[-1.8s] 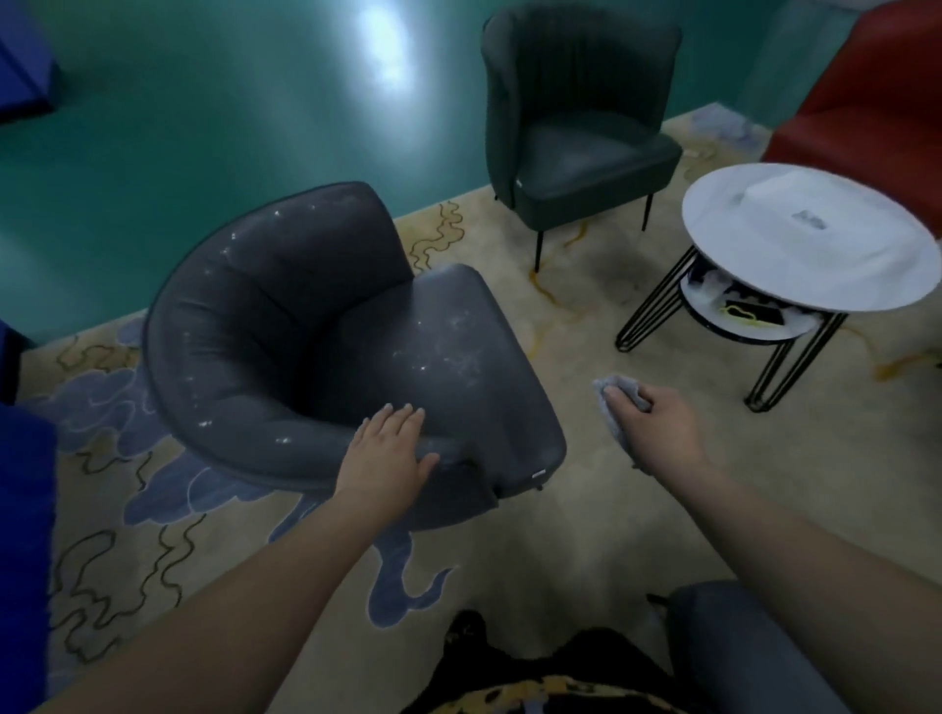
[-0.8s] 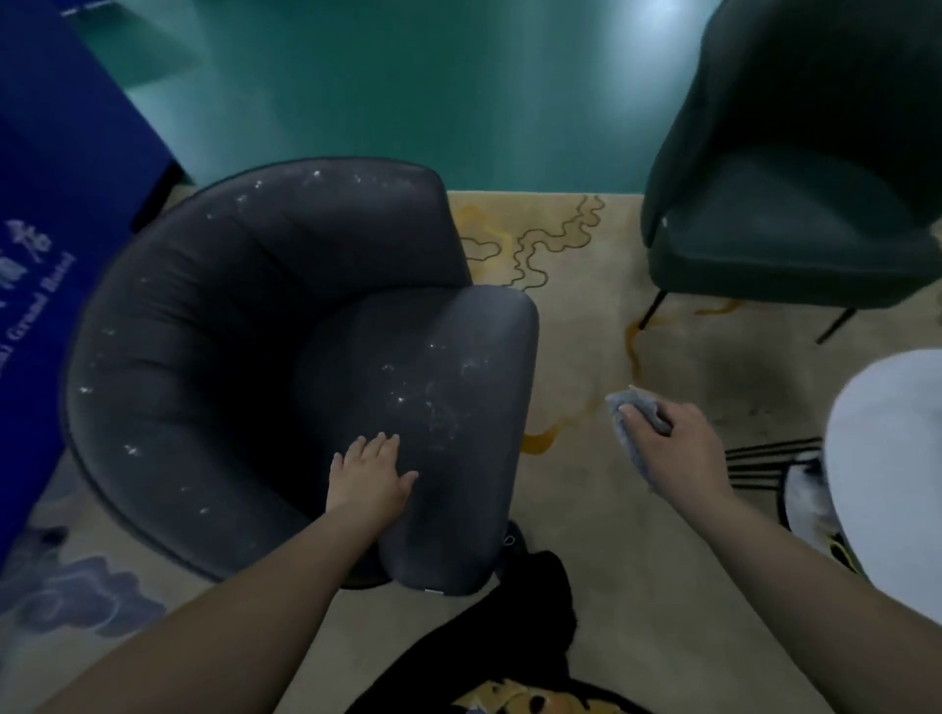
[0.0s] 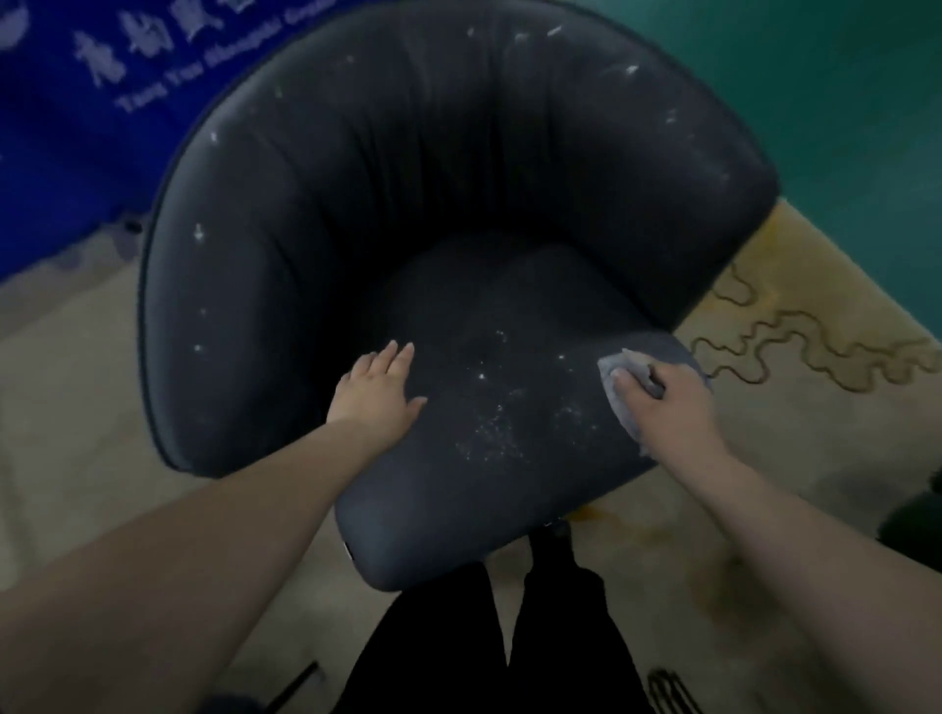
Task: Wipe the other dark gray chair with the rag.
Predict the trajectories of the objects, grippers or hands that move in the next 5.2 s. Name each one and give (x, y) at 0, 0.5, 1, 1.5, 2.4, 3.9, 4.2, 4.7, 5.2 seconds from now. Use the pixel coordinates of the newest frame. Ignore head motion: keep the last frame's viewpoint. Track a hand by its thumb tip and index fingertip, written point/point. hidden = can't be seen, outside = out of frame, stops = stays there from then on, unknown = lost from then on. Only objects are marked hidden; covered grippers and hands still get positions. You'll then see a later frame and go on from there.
gray rag: (624, 386) (521, 340) (517, 304) (477, 350) (562, 337) (581, 403) (513, 391) (522, 367) (471, 428)
left hand: (426, 391)/(407, 335) (440, 402)/(434, 359) (448, 401)/(434, 361) (450, 402)/(437, 361) (469, 383)/(468, 350) (439, 399)/(439, 365) (434, 403)/(435, 368) (422, 419)/(424, 382) (421, 423)/(422, 385)
right hand: (621, 369)/(620, 367) (518, 333)/(516, 312) (514, 306)/(515, 291) (483, 354)/(473, 336) (564, 340)/(558, 321) (581, 416)/(592, 388) (522, 405)/(517, 374) (528, 370)/(523, 348) (489, 429)/(458, 422)

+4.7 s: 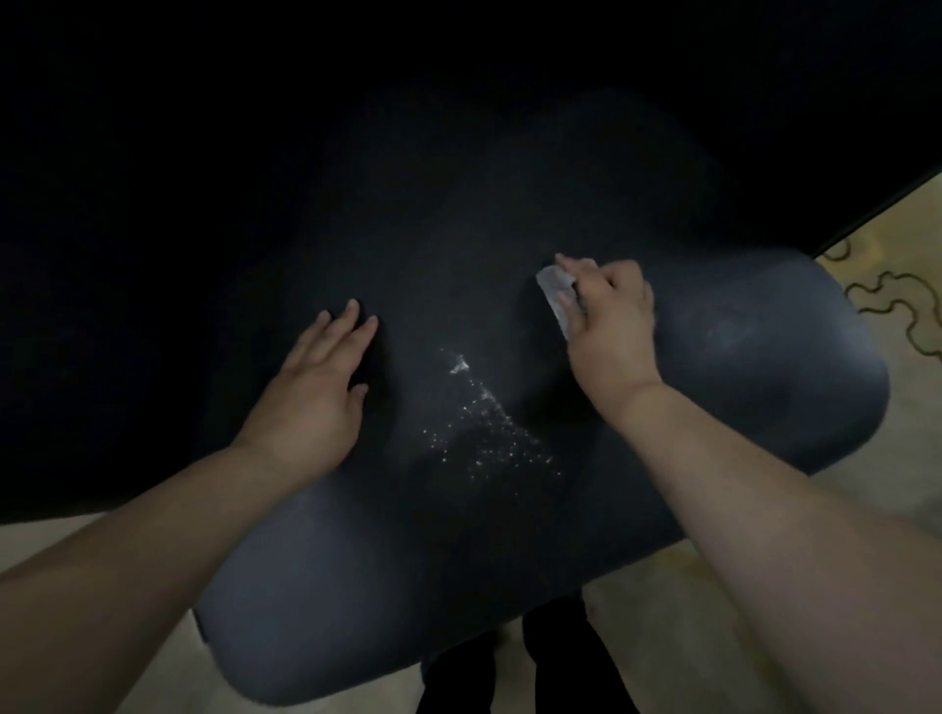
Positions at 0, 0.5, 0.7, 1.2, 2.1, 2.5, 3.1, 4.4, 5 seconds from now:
gray rag: (561, 291) (457, 399) (511, 388) (519, 422) (510, 377) (478, 405) (553, 310) outside outside
left hand: (363, 377)/(370, 305) (360, 384)/(366, 310) (360, 384)/(365, 314) (358, 399)/(364, 330) (350, 411)/(356, 342) (348, 411)/(355, 344) (386, 416)/(362, 344) outside outside
right hand: (573, 299)/(567, 256) (490, 403)/(432, 387) (520, 393)/(494, 360) (527, 458)/(529, 393) (513, 399)/(495, 358) (485, 417)/(459, 385) (541, 327)/(549, 330) unknown

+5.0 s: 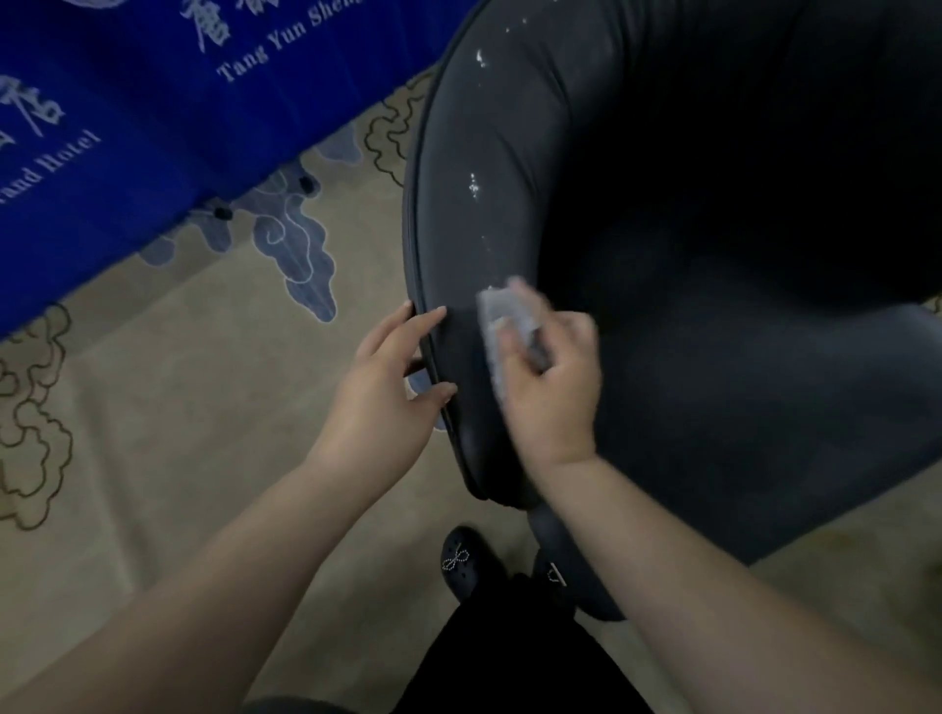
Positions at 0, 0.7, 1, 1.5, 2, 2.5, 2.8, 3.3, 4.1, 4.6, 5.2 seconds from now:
gray rag: (506, 333) (458, 199) (493, 167) (500, 120) (479, 77) outside (521, 73) (538, 7) outside outside outside
left hand: (449, 388)/(440, 304) (426, 235)/(403, 136) (435, 192)/(442, 97) (444, 151)/(462, 54) (452, 123)/(488, 21) (488, 75)/outside (489, 82)/outside (502, 48)/outside outside outside outside
right hand: (506, 321)/(521, 275) (456, 195)/(476, 149) (490, 148)/(519, 119) (498, 102)/(530, 72) (472, 84)/(492, 27) outside (513, 61)/(540, 33) (531, 8)/outside outside outside outside

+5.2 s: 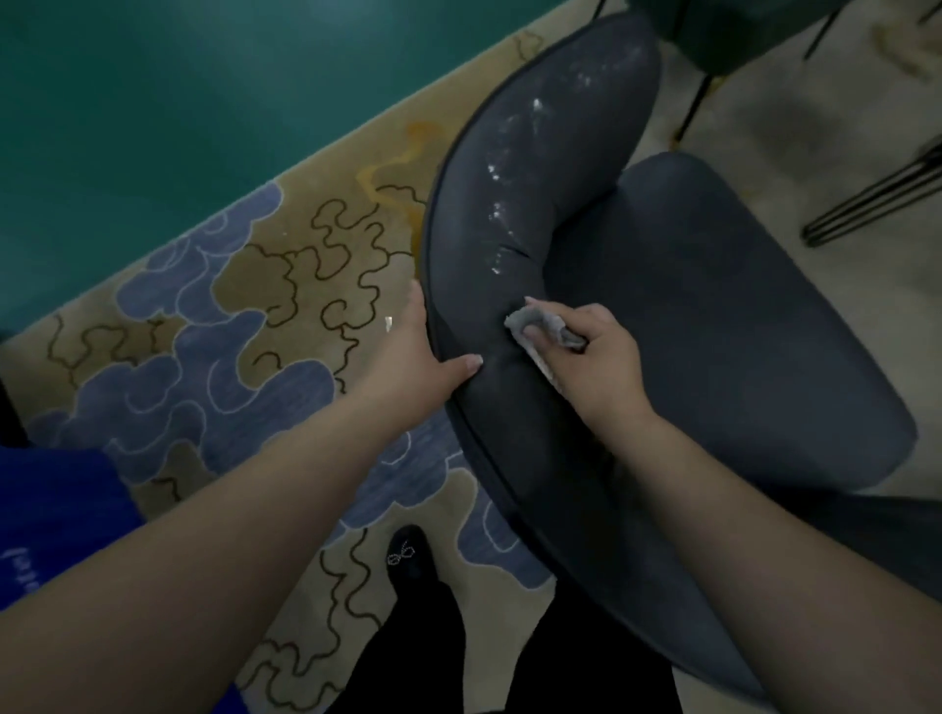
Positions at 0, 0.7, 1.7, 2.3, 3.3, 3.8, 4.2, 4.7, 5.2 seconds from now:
gray rag: (539, 333) (541, 345) (518, 192) (532, 196) (572, 67) (509, 118) (488, 130) (560, 74) (644, 24)
left hand: (482, 351)/(434, 269) (474, 347)/(455, 288) (463, 215)/(474, 137) (465, 212)/(482, 127) (484, 138)/(531, 86) (468, 128)/(523, 80) (478, 110)/(511, 79) (512, 88)/(561, 43) (563, 83)/(605, 27)
right hand: (527, 332)/(526, 299) (525, 343)/(534, 306) (512, 181)/(535, 162) (529, 186)/(543, 168) (569, 55)/(593, 37) (503, 116)/(521, 83) (472, 128)/(489, 93) (553, 71)/(580, 40) (634, 13)/(657, 1)

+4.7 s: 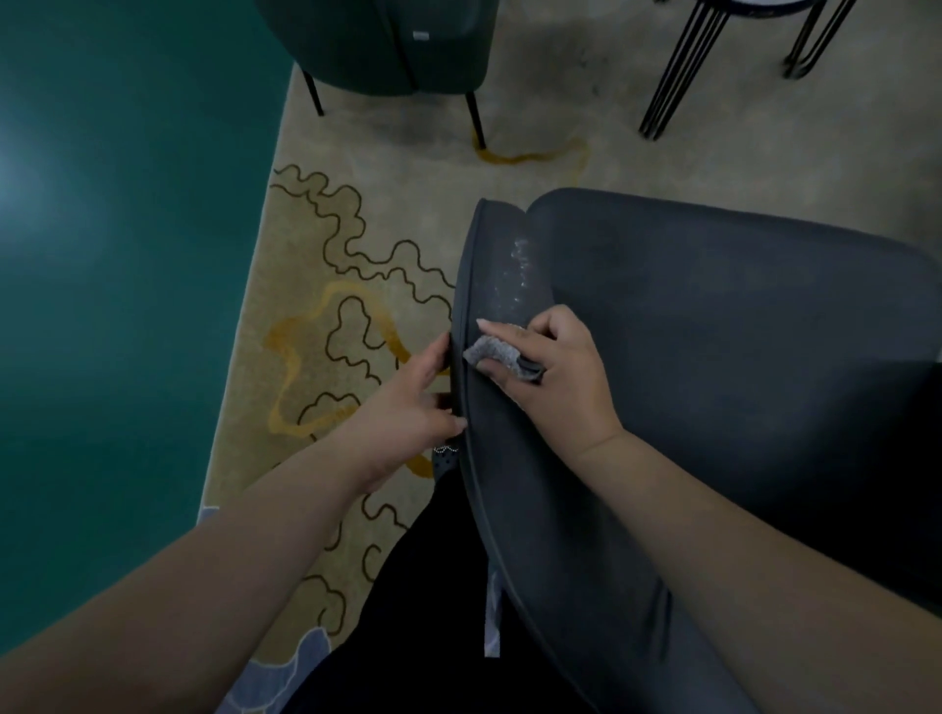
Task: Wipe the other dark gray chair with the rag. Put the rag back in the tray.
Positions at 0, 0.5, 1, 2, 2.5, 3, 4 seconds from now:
gray rag: (499, 358) (503, 217) (505, 291) (677, 346) (356, 202) (325, 81) outside
left hand: (473, 419)/(469, 328) (507, 361)/(477, 257) (505, 366)/(454, 256) (372, 363)/(347, 270) (70, 273)/(58, 174) (56, 120)/(43, 38) outside
right hand: (486, 357)/(486, 313) (485, 217)/(494, 187) (491, 293)/(491, 265) (677, 320)/(668, 308) (334, 154)/(363, 162) (303, 47)/(348, 8) outside

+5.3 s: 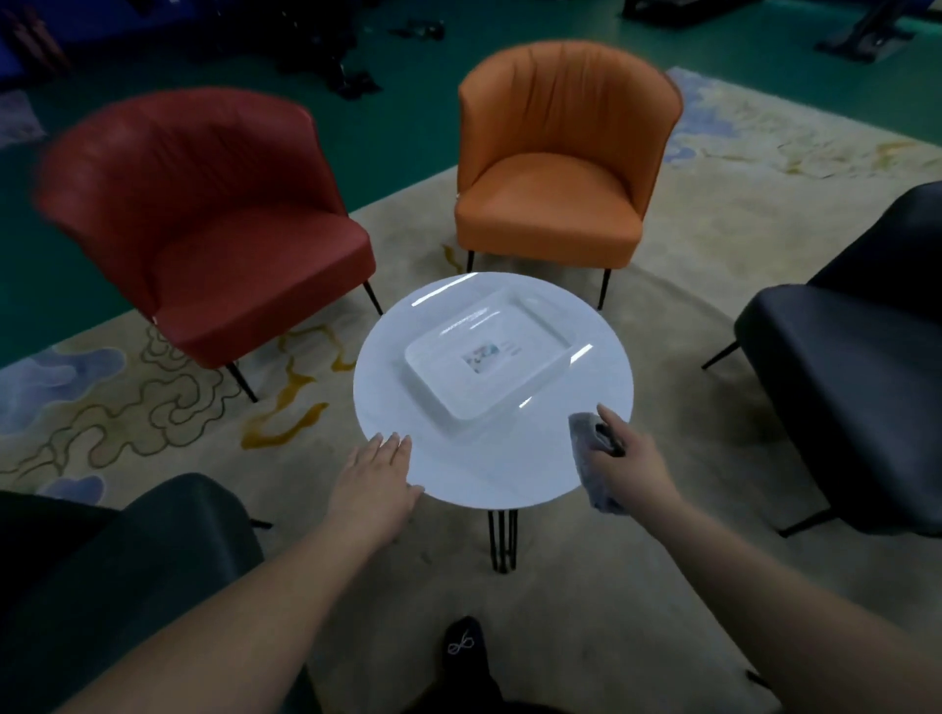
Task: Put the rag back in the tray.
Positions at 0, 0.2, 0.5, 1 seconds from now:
gray rag: (592, 459) (567, 404) (548, 355) (505, 337)
left hand: (422, 473)/(406, 425) (424, 427)/(409, 385) (442, 382)/(424, 352) (483, 386)/(450, 354)
right hand: (586, 446)/(589, 422) (564, 391)/(566, 357) (542, 344)/(546, 313) (497, 334)/(497, 313)

